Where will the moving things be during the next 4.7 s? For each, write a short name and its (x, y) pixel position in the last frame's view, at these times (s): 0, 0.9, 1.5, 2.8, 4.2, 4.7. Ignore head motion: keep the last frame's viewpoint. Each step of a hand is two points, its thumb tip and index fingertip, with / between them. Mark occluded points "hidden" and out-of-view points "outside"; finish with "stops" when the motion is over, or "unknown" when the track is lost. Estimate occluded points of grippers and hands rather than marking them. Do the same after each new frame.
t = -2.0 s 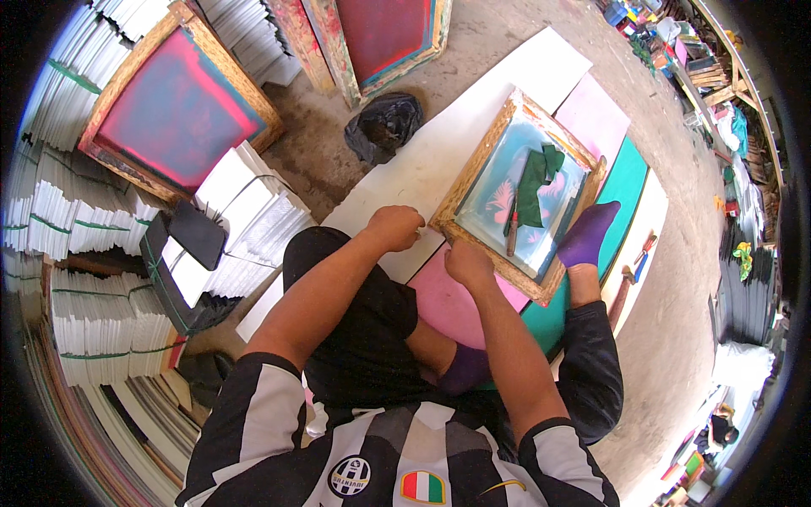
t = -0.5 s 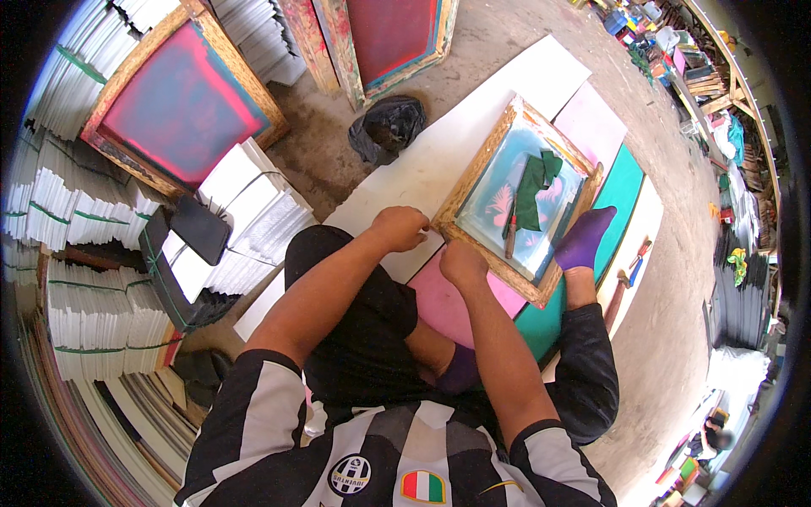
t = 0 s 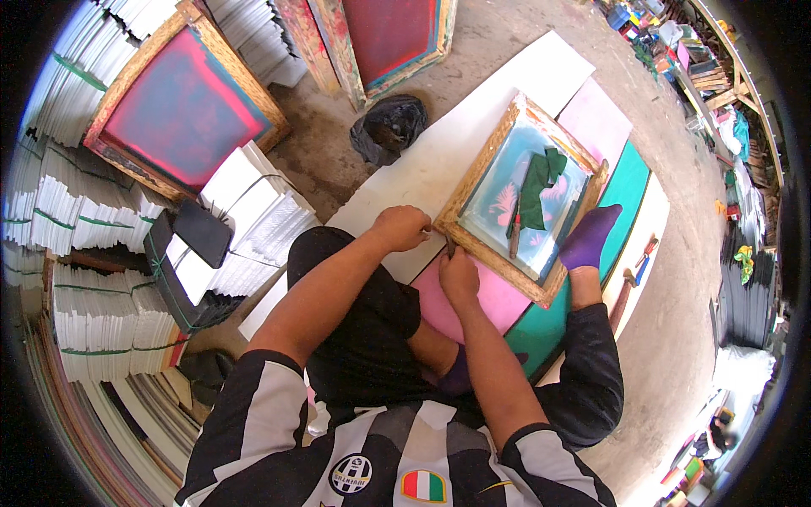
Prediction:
black-handled pliers: (451, 252) (441, 267) (446, 260) (450, 250) (464, 299) (444, 264)
left hand: (423, 239)/(423, 230) (401, 234)/(400, 231) (397, 234)/(396, 232) (428, 229)/(444, 205) (432, 224)/(440, 206) (430, 230)/(424, 231)
right hand: (445, 255)/(454, 256) (438, 253)/(428, 252) (435, 253)/(438, 257) (444, 255)/(451, 253) (453, 295)/(453, 305) (432, 263)/(432, 265)

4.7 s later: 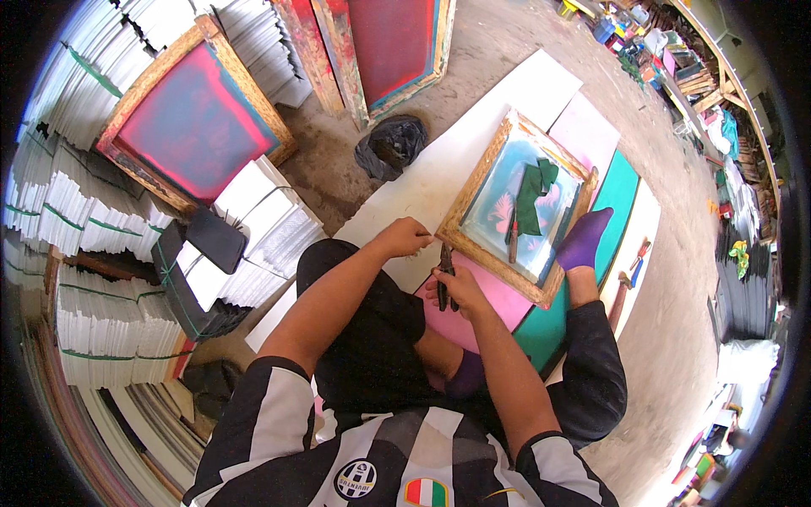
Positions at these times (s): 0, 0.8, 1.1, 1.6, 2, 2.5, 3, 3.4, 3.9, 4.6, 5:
left hand: (432, 241)/(426, 242) (420, 236)/(403, 238) (420, 236)/(402, 239) (421, 236)/(405, 238) (425, 237)/(412, 238) (431, 237)/(422, 245) (408, 238)/(398, 234) (409, 243)/(399, 235) (411, 246)/(398, 238) (413, 245)/(402, 238) (423, 238)/(412, 241)
right hand: (435, 271)/(434, 274) (447, 250)/(426, 253) (446, 249)/(425, 250) (443, 260)/(441, 267) (440, 262)/(446, 262) (424, 270)/(430, 270) (439, 267)/(444, 262) (447, 246)/(433, 251) (449, 242)/(426, 242) (438, 257)/(439, 261) (434, 264)/(439, 268)

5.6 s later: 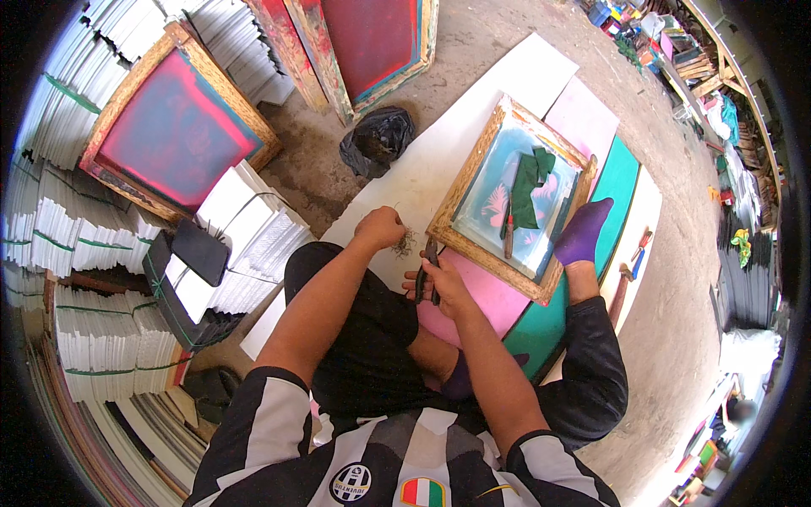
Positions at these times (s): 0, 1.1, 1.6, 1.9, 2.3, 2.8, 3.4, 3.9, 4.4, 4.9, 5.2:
black-handled pliers: (430, 267) (444, 254) (443, 251) (441, 249) (438, 252) (439, 252) (441, 251) (435, 267) (443, 263) (446, 250) (440, 255)
left hand: (402, 233)/(397, 230) (395, 242)/(391, 235) (401, 244)/(392, 236) (402, 246)/(394, 237) (410, 242)/(401, 238) (416, 243)/(406, 240) (417, 242)/(409, 238) (417, 239)/(408, 238) (419, 240)/(408, 238) (419, 242)/(411, 240) (430, 235)/(435, 221)
right hand: (423, 260)/(418, 259) (437, 257)/(443, 249) (441, 257)/(446, 255) (440, 256)/(444, 262) (435, 261)/(443, 260) (440, 255)/(447, 258) (436, 258)/(446, 261) (426, 263)/(426, 267) (432, 260)/(434, 258) (439, 256)/(447, 245) (432, 258)/(436, 260)

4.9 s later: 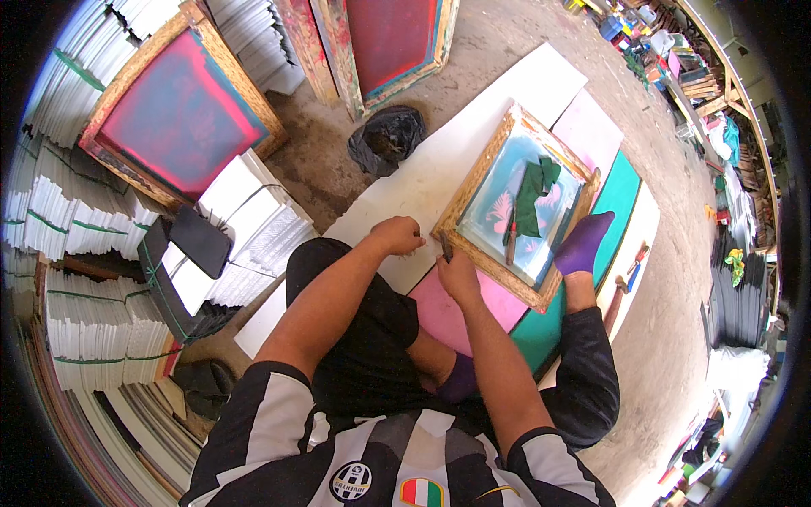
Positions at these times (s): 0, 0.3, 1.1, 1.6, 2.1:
black-handled pliers: (447, 253) (442, 258) (432, 274) (432, 268) (429, 266)
left hand: (421, 243)/(412, 241) (433, 237)/(439, 224) (419, 243)/(420, 241) (408, 234)/(403, 232) (403, 237)/(401, 234)
right hand: (440, 259)/(448, 248) (434, 261)/(437, 262) (420, 271)/(419, 272) (439, 250)/(421, 249) (438, 248)/(417, 246)

